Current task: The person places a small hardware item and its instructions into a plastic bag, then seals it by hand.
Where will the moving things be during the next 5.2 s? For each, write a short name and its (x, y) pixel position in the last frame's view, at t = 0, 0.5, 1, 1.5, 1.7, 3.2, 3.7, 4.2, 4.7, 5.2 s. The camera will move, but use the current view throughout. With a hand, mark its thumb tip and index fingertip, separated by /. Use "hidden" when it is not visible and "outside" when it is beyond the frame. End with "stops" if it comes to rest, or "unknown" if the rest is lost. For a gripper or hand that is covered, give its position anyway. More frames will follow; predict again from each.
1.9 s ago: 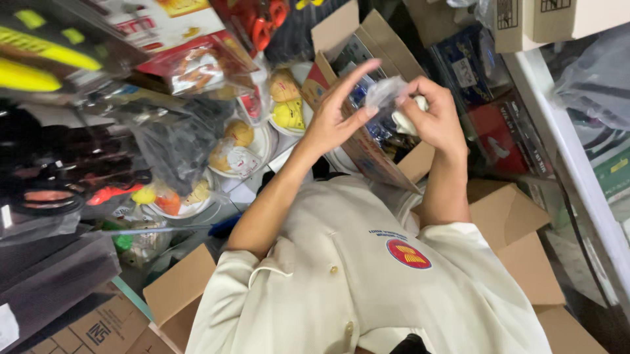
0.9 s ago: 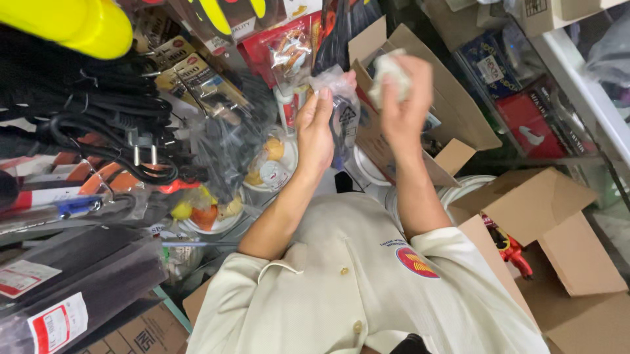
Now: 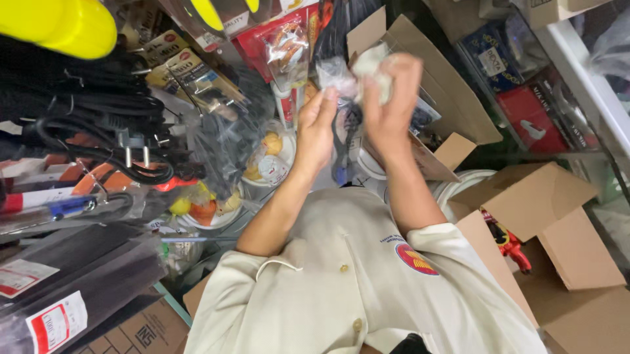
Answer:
crumpled white cloth: (372, 71) (338, 133) (362, 117) (344, 138) (365, 137) (341, 137) (294, 165) (230, 215) (130, 260) (66, 285)
dark hardware item in clear plastic bag: (341, 106) (310, 82) (336, 84) (326, 93) (330, 103) (315, 116) (271, 146) (194, 190) (107, 214) (75, 243)
left hand: (333, 95)/(352, 92) (287, 63)/(314, 48) (320, 67)/(334, 62) (312, 84)/(353, 81) (312, 83)/(349, 72) (299, 123)/(316, 97) (253, 169)/(264, 144) (160, 238)/(174, 204) (65, 286)/(46, 276) (14, 298)/(25, 291)
right hand: (368, 80)/(384, 67) (333, 141)/(342, 129) (353, 119)/(366, 95) (343, 148)/(341, 127) (363, 144)/(368, 122) (337, 139)/(339, 126) (289, 172)/(289, 157) (215, 219)/(216, 207) (100, 260)/(105, 248) (32, 286)/(37, 274)

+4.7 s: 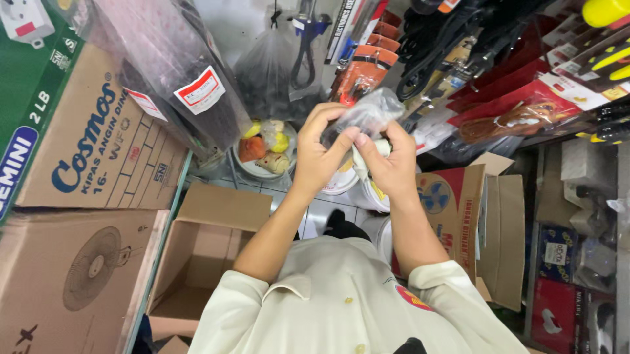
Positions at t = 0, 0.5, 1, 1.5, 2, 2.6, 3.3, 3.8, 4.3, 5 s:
crumpled white cloth: (372, 154) (344, 131) (342, 135) (330, 107) (325, 74) (326, 61) (327, 94) (386, 164) (484, 206) (556, 253)
dark hardware item in clear plastic bag: (364, 116) (329, 113) (326, 108) (319, 85) (321, 34) (319, 27) (319, 43) (319, 43) hidden hidden
left hand: (356, 131)/(350, 115) (316, 108)/(318, 110) (311, 93)/(311, 102) (310, 79)/(308, 79) (312, 21)/(314, 27) (313, 8)/(312, 15) (304, 75)/(294, 57) (379, 163)/(384, 148) (476, 201)/(488, 184) (575, 245)/(585, 230)
right hand: (359, 137)/(364, 133) (333, 112)/(336, 109) (340, 104)/(331, 90) (323, 81)/(321, 74) (323, 53)/(323, 27) (322, 42)/(324, 6) (323, 82)/(333, 45) (388, 172)/(382, 158) (484, 206)/(485, 193) (562, 246)/(558, 241)

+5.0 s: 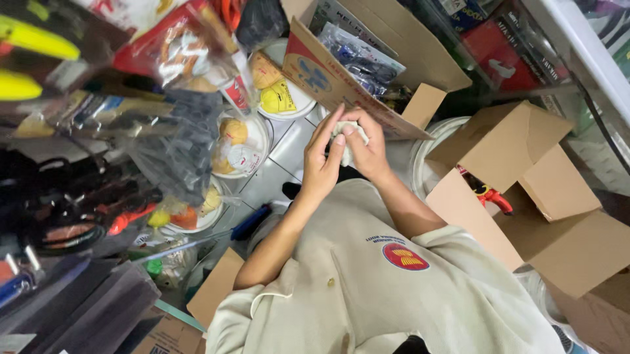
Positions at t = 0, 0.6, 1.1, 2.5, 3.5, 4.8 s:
crumpled white cloth: (348, 140) (384, 56) hidden (403, 26) (361, 23) (362, 84)
blue and black hardware item in clear plastic bag: (356, 67) (356, 67) (350, 43) (344, 58) (332, 74) (326, 79)
left hand: (342, 136)/(340, 109) (350, 58)/(354, 35) (353, 64)/(353, 47) (345, 55)/(346, 43) (341, 84)/(326, 57) (322, 75)/(319, 74)
right hand: (347, 129)/(343, 124) (373, 43)/(375, 38) (359, 68)/(353, 51) (411, 15)/outside (349, 27)/outside (345, 92)/(339, 61)

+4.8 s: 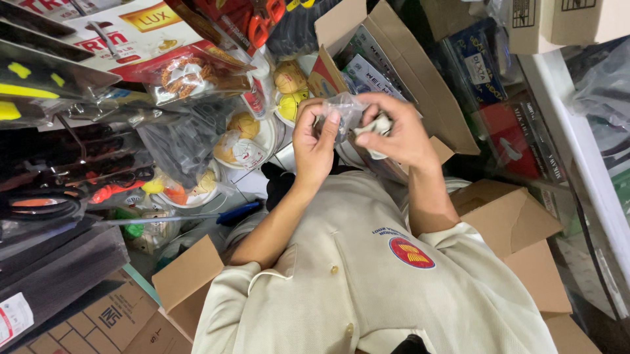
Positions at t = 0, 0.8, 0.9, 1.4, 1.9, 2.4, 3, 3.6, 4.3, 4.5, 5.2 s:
crumpled white cloth: (375, 133) (372, 134) (372, 134) (372, 134) (390, 107) (362, 114) (374, 112) (370, 102) (416, 84) (371, 104) (415, 108)
blue and black hardware item in clear plastic bag: (342, 118) (347, 121) (347, 121) (347, 125) (337, 108) (327, 93) (304, 91) (338, 97) (347, 93) (342, 104) (361, 117)
left hand: (338, 114)/(335, 113) (341, 116)/(344, 114) (340, 115)/(346, 113) (337, 117)/(347, 114) (329, 102)/(331, 100) (312, 91)/(314, 88) (280, 72)/(286, 73) (326, 85)/(329, 81) (335, 88)/(332, 87) (349, 108)/(347, 99) (355, 115)/(352, 110)
right hand: (357, 137)/(358, 105) (356, 119)/(357, 114) (356, 120)/(358, 115) (355, 118)/(353, 112) (395, 110)/(401, 96) (358, 122)/(374, 104) (367, 118)/(378, 104) (382, 93)/(374, 83) (421, 94)/(423, 75) (359, 106)/(375, 87) (403, 111)/(424, 88)

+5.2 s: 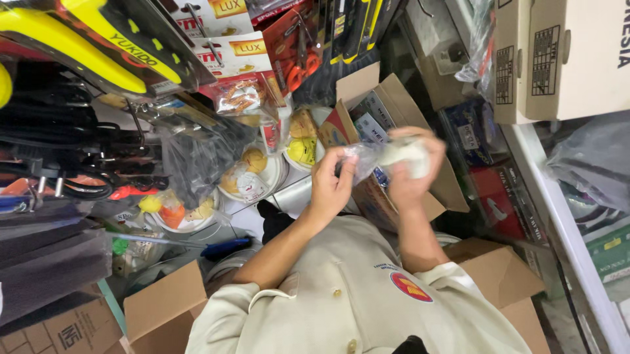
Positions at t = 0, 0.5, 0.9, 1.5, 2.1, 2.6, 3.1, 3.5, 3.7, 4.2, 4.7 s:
crumpled white cloth: (406, 157) (386, 152) (378, 169) (361, 162) (264, 209) (154, 236) outside outside outside outside outside
blue and black hardware item in clear plastic bag: (360, 161) (362, 169) (347, 155) (321, 165) (244, 194) (135, 219) outside outside outside outside outside
left hand: (355, 159)/(353, 155) (360, 164)/(357, 160) (341, 148)/(338, 147) (307, 163)/(309, 158) (231, 194)/(234, 195) (117, 227)/(125, 223) outside outside outside outside outside
right hand: (396, 159)/(413, 143) (383, 145)/(400, 139) (372, 167)/(384, 133) (361, 156)/(354, 144) (244, 205)/(247, 199) (130, 227)/(133, 218) outside outside outside outside outside

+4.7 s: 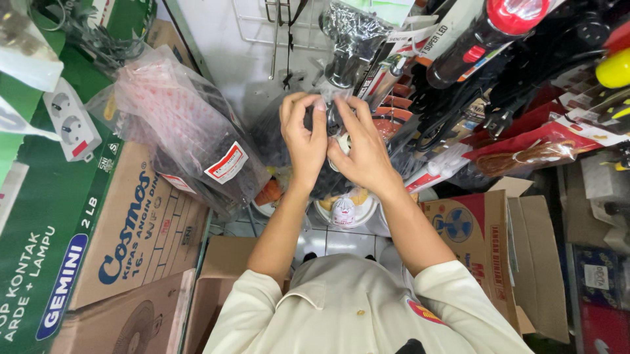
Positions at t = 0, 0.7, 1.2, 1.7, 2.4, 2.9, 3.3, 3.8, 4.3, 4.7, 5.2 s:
crumpled white cloth: (341, 149) (346, 168) (349, 173) (389, 190) (523, 236) (595, 282) outside (614, 279) (581, 268) (560, 261) (564, 262)
dark hardware item in clear plastic bag: hidden hidden hidden hidden hidden hidden (628, 270) (628, 270) (606, 230) outside outside
left hand: (322, 107)/(318, 99) (329, 92)/(324, 75) (324, 95)/(310, 84) (337, 138)/(324, 120) (490, 242)/(504, 229) (573, 279)/(592, 267) (586, 264)/(600, 253) (567, 256)/(576, 248) (559, 253)/(566, 244) (565, 250)/(573, 239) (582, 258)/(590, 228)
right hand: (332, 143)/(339, 96) (338, 159)/(346, 117) (340, 165)/(345, 127) (381, 182)/(387, 155) (513, 236)/(519, 219) (586, 276)/(594, 265) outside (535, 255)/(537, 245) (521, 249)/(528, 241) (553, 258)/(562, 254) (558, 259)/(562, 253)

